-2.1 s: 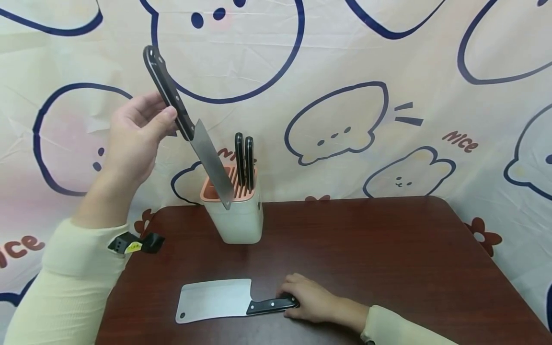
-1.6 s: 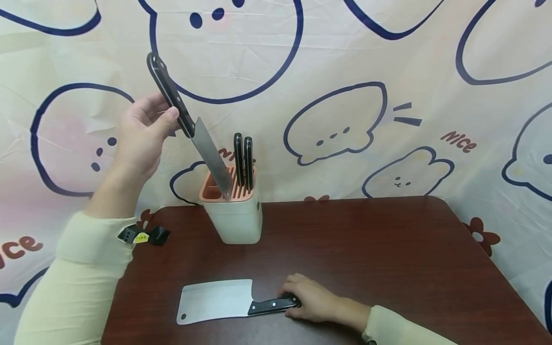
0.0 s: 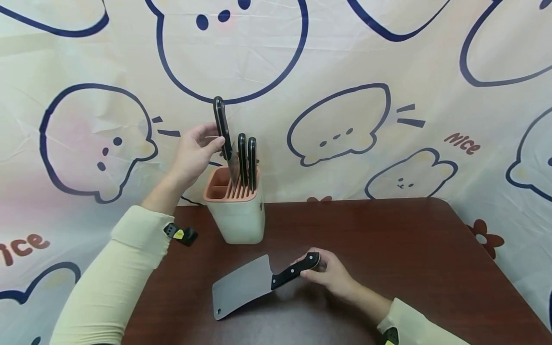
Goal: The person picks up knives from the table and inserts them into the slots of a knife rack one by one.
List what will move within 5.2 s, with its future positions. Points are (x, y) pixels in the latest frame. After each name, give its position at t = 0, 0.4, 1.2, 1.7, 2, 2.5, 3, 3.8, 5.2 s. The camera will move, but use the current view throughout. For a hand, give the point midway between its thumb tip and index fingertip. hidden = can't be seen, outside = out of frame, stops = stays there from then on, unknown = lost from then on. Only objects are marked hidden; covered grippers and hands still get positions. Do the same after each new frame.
black-handled chef's knife: (227, 150) (232, 161) (234, 175) stops
black-handled cleaver: (267, 281) (278, 274) (319, 254) (334, 239) (338, 237) (338, 230) (328, 218) (311, 209) (272, 209)
left hand: (218, 132) (225, 144) (227, 163) (227, 167) (226, 166) (218, 158) (248, 165) (306, 195) (267, 190)
right hand: (294, 268) (304, 257) (338, 226) (354, 210) (354, 207) (349, 200) (331, 191) (309, 181) (298, 172)

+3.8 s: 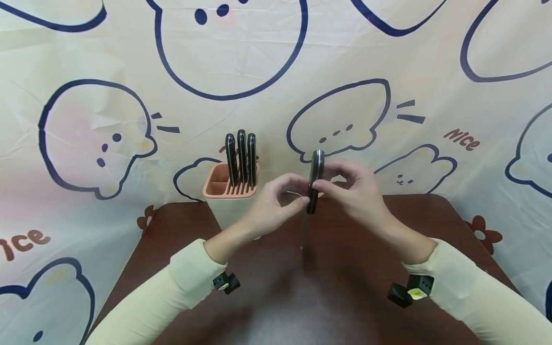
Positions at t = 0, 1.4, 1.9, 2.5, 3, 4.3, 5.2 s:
black-handled cleaver: (310, 205) (271, 206) (237, 194) (210, 169) (199, 150) (195, 122) (207, 126)
left hand: (305, 192) (266, 187) (229, 173) (197, 145) (186, 125) (182, 98) (195, 105)
right hand: (308, 177) (297, 168) (277, 179) (257, 184) (251, 185) stops

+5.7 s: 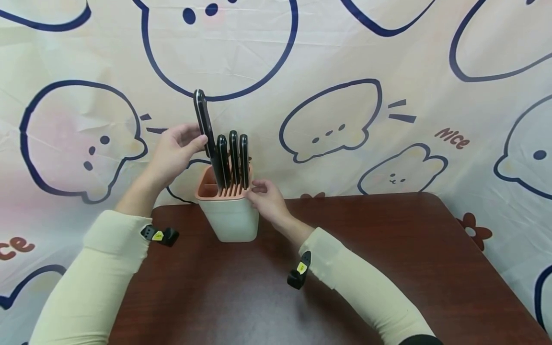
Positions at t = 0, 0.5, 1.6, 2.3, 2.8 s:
black-handled cleaver: (210, 149) (216, 169) (221, 178) stops
left hand: (200, 131) (207, 153) (211, 173) (198, 171) (166, 167)
right hand: (243, 187) (243, 188) (243, 188) (250, 183) (302, 161)

